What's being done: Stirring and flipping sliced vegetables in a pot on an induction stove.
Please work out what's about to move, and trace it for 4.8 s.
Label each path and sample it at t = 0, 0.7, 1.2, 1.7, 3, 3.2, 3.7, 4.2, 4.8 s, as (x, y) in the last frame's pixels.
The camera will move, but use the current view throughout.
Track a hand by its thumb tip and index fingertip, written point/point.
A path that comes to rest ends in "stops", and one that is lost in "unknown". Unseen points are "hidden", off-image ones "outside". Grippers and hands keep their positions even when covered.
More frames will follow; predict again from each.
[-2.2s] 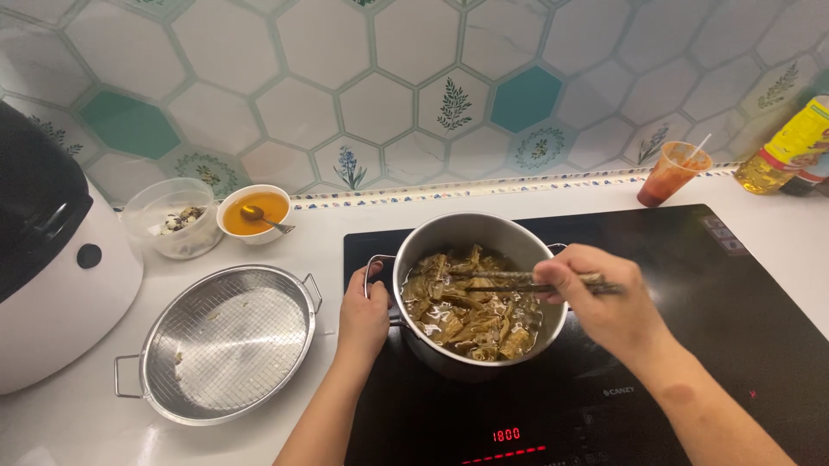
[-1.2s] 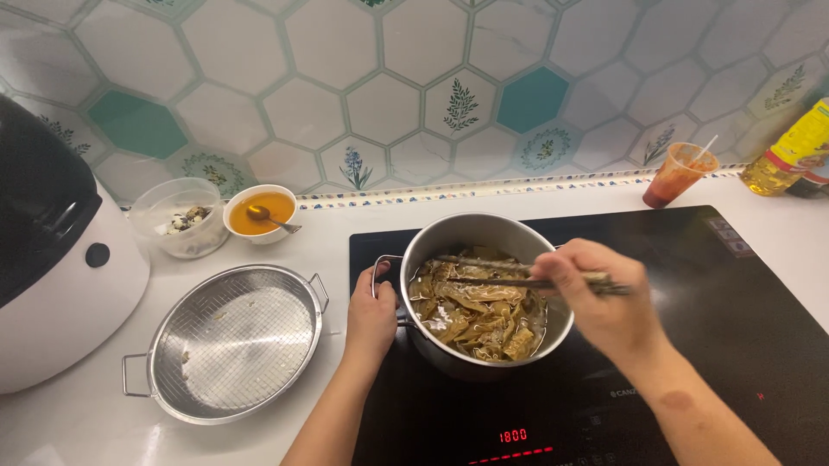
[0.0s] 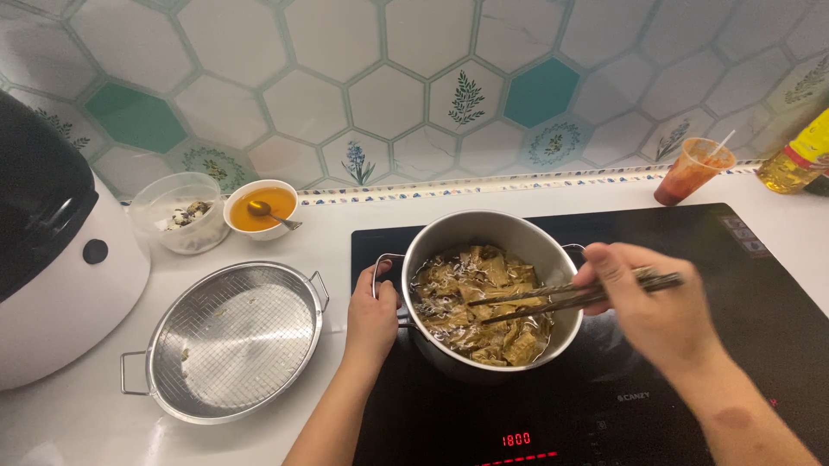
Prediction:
pair of dark chopsticks: (575, 295) (573, 318) (577, 325) (613, 282) (551, 292) (568, 286) (559, 289) (503, 302) (526, 273)
sliced yellow-brown vegetables: (482, 307) (482, 304) (483, 304) (485, 305) (485, 308) (482, 303) (479, 292) (473, 287) (483, 304)
left hand: (387, 285)/(389, 267) (387, 283)/(390, 266) (387, 282)/(390, 266) (387, 283)/(389, 265) (384, 281)/(386, 265) (381, 279)/(384, 263) (384, 257)/(386, 255) (378, 251)/(389, 256) (386, 266)/(398, 271)
right hand: (595, 256)/(579, 279) (566, 285)/(557, 291) (583, 289)/(576, 315) (631, 239)/(621, 267) (537, 300)/(535, 297) (570, 279)/(564, 281) (572, 270)/(558, 277) (512, 287)/(504, 294) (536, 261)/(530, 260)

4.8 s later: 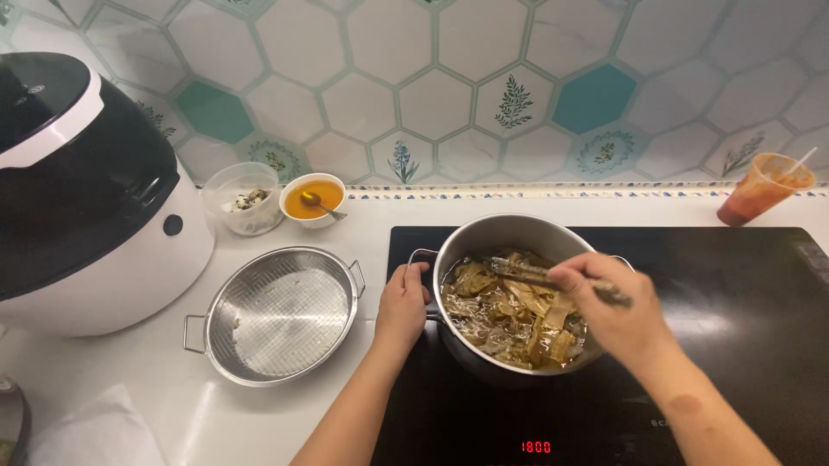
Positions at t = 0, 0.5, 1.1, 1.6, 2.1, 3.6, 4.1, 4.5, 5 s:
pair of dark chopsticks: (558, 281) (580, 308) (621, 267) (631, 280) (608, 287) (627, 306) (651, 293) (587, 294) (604, 303)
right hand: (569, 269)/(563, 267) (607, 280)/(586, 295) (630, 247)/(621, 254) (623, 262)/(614, 266) (617, 267)/(604, 272) (643, 271)/(629, 280) (646, 273)/(635, 279) (595, 290)/(587, 290) (596, 287)/(600, 291)

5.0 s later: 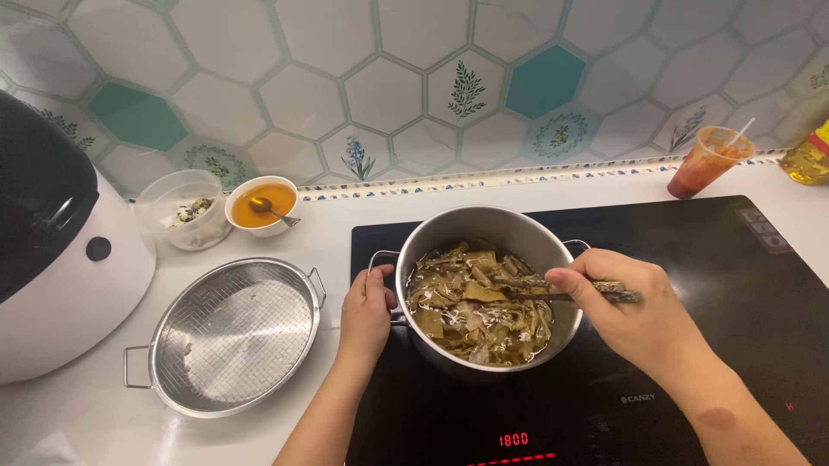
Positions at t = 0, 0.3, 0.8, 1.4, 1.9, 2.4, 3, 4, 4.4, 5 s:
pair of dark chopsticks: (567, 290) (600, 266) (575, 269) (581, 264) (579, 289) (517, 315) (523, 292) (549, 282) (522, 295) (543, 276)
right hand: (559, 275)/(564, 278) (605, 241)/(589, 250) (567, 248)/(563, 261) (588, 241)/(578, 247) (577, 278)/(568, 277) (526, 310)/(518, 309) (533, 269)/(525, 274) (560, 254)/(545, 265) (521, 276)/(520, 281) (533, 266)/(538, 265)

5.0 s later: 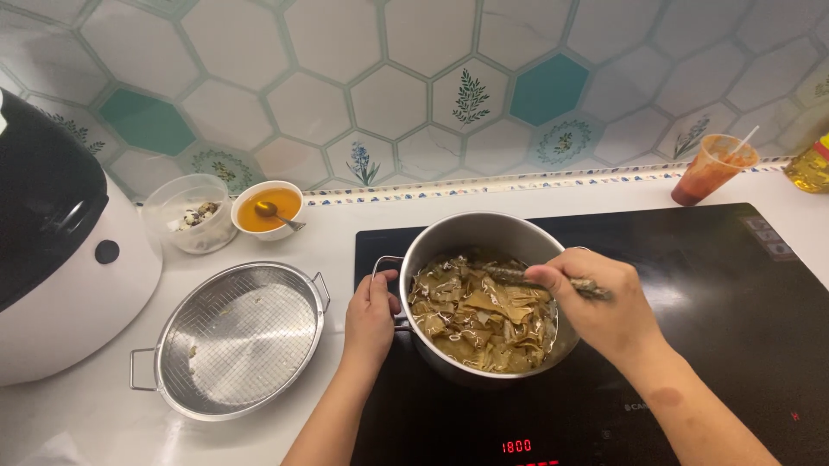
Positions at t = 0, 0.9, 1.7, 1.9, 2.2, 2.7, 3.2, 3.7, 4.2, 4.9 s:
pair of dark chopsticks: (547, 281) (598, 267) (607, 272) (575, 295) (623, 278) (579, 291) (567, 294) (566, 301) (539, 282) (519, 304)
right hand: (537, 270)/(542, 270) (595, 236)/(583, 240) (629, 230)/(613, 254) (588, 274)/(587, 280) (626, 255)/(619, 259) (572, 281)/(578, 283) (568, 294)/(565, 292) (561, 304)/(558, 299) (535, 274)/(531, 271) (529, 302)/(525, 304)

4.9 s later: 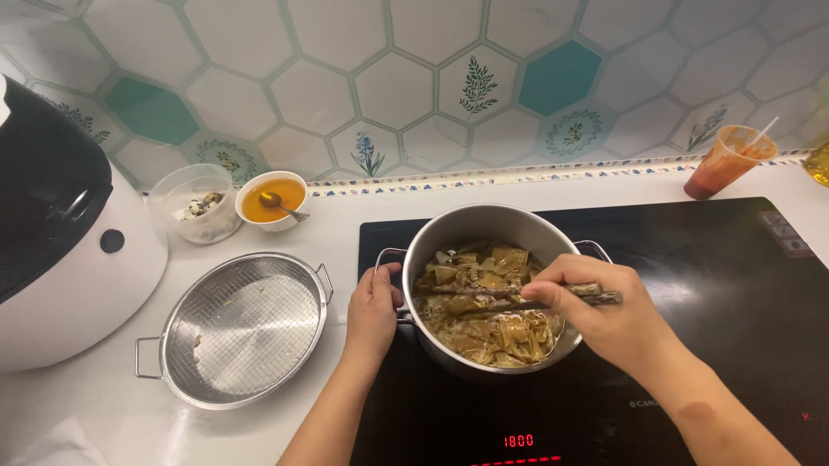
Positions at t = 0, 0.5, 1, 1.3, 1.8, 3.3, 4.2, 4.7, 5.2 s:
pair of dark chopsticks: (525, 298) (536, 284) (588, 250) (547, 285) (551, 277) (604, 264) (619, 269) (573, 302) (593, 287)
left hand: (382, 269)/(397, 270) (382, 268)/(398, 270) (382, 270)/(399, 270) (382, 272)/(382, 258) (383, 275)/(391, 268) stops
right hand: (535, 297)/(531, 298) (529, 279)/(528, 274) (587, 231)/(581, 240) (544, 278)/(542, 278) (547, 259)/(547, 263) (605, 227)/(589, 235) (627, 252)/(619, 258) (567, 296)/(568, 292) (593, 248)/(589, 258)

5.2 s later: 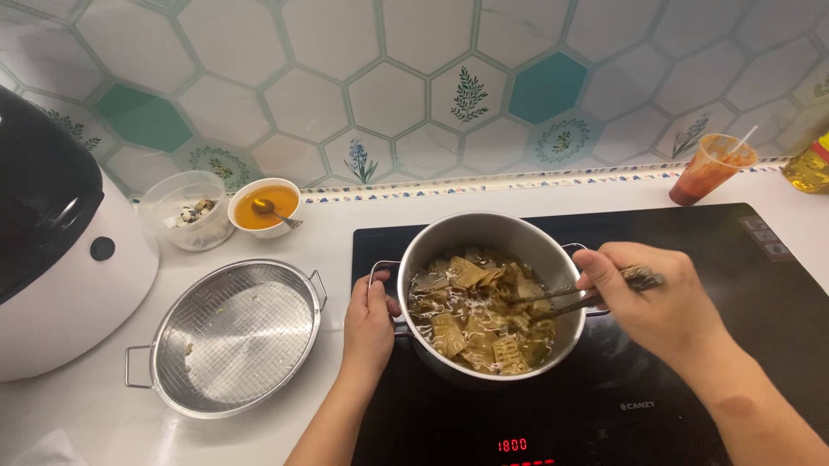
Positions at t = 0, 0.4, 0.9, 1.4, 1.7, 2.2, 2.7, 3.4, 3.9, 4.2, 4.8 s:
pair of dark chopsticks: (587, 293) (614, 277) (592, 283) (551, 301) (585, 298) (584, 278) (544, 299) (544, 291) (535, 309) (551, 268) (549, 265)
right hand: (586, 255)/(582, 264) (628, 231)/(614, 260) (576, 251)/(578, 262) (549, 291)/(548, 289) (595, 272)/(591, 287) (586, 255)/(583, 267) (538, 285)/(537, 285) (548, 288)/(544, 286) (533, 308)/(532, 307) (553, 255)/(548, 257) (554, 254)/(556, 257)

